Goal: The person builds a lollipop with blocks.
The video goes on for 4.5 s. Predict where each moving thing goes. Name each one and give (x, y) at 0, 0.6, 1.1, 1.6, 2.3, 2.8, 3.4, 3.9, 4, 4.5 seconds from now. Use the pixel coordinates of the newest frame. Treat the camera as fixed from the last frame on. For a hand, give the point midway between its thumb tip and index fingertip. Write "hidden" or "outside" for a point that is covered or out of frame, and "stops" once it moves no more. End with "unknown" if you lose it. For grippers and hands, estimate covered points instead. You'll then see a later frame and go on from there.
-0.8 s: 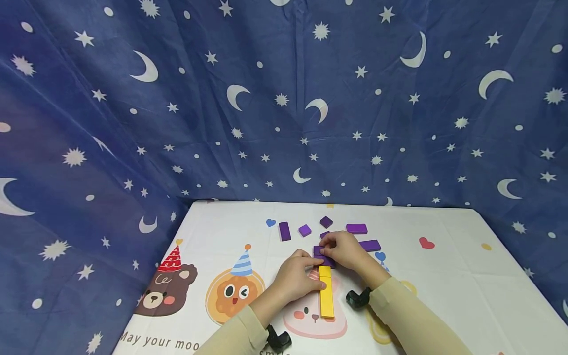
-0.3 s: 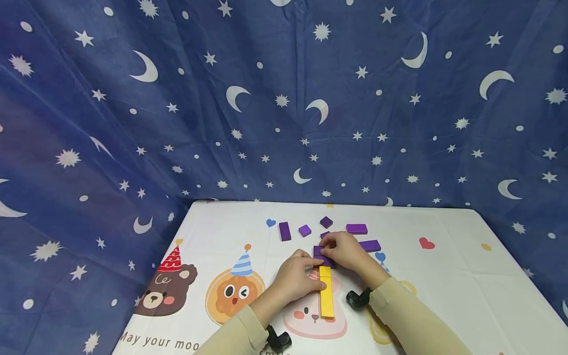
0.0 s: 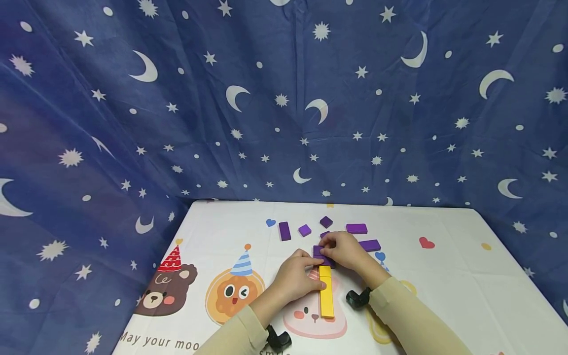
left hand: (324, 272) (324, 272) (324, 272) (324, 272) (319, 255) stops
right hand: (319, 250) (319, 249) (319, 249) (319, 249) (320, 248) (320, 248) (321, 248) (323, 245) (324, 244) (330, 238)

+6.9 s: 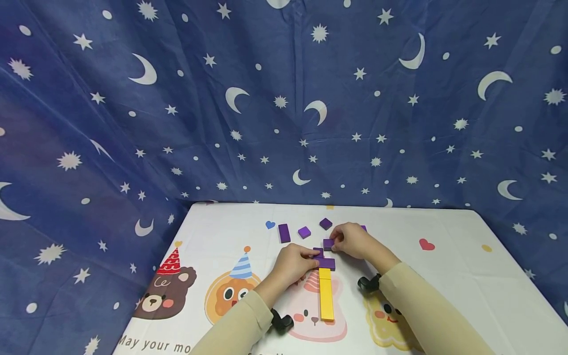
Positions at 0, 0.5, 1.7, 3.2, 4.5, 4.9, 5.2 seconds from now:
right hand: (330, 245) (331, 249) (330, 252) (329, 253) (345, 247) (353, 246) (359, 249)

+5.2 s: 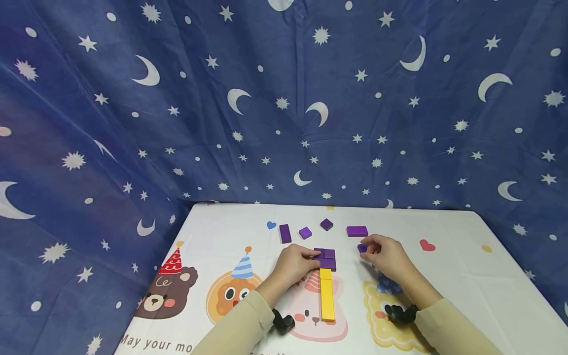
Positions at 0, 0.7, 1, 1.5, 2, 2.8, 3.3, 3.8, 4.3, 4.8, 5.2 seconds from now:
purple rectangular block: (364, 248) (368, 248) (367, 248) (362, 247) (362, 246) (361, 245) (353, 247) (346, 247) (341, 248) stops
right hand: (360, 249) (373, 250) (374, 252) (366, 249) (364, 248) (362, 247) (354, 248) (347, 248) (341, 249) stops

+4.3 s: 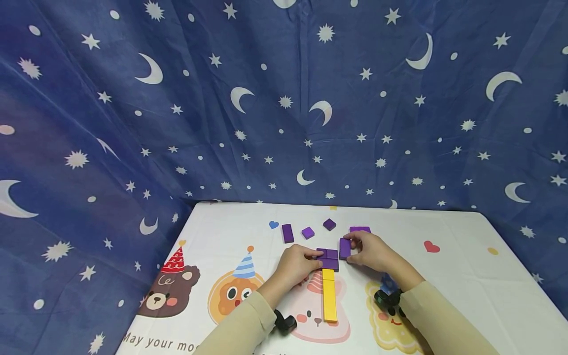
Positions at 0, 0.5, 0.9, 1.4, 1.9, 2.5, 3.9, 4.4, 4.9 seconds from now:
left hand: (322, 258) (323, 258) (323, 258) (322, 258) (322, 258) (322, 258) (313, 247) (292, 234) (282, 230)

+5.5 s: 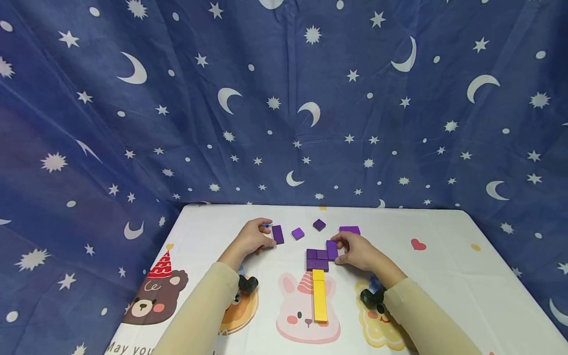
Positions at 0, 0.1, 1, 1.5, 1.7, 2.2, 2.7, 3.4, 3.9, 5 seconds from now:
dark purple rectangular block: (278, 235) (278, 235) (279, 236) (291, 239) (296, 241) (298, 246) stops
left hand: (273, 232) (274, 232) (277, 237) (290, 240) (293, 243) (296, 248) (297, 249) (300, 249) stops

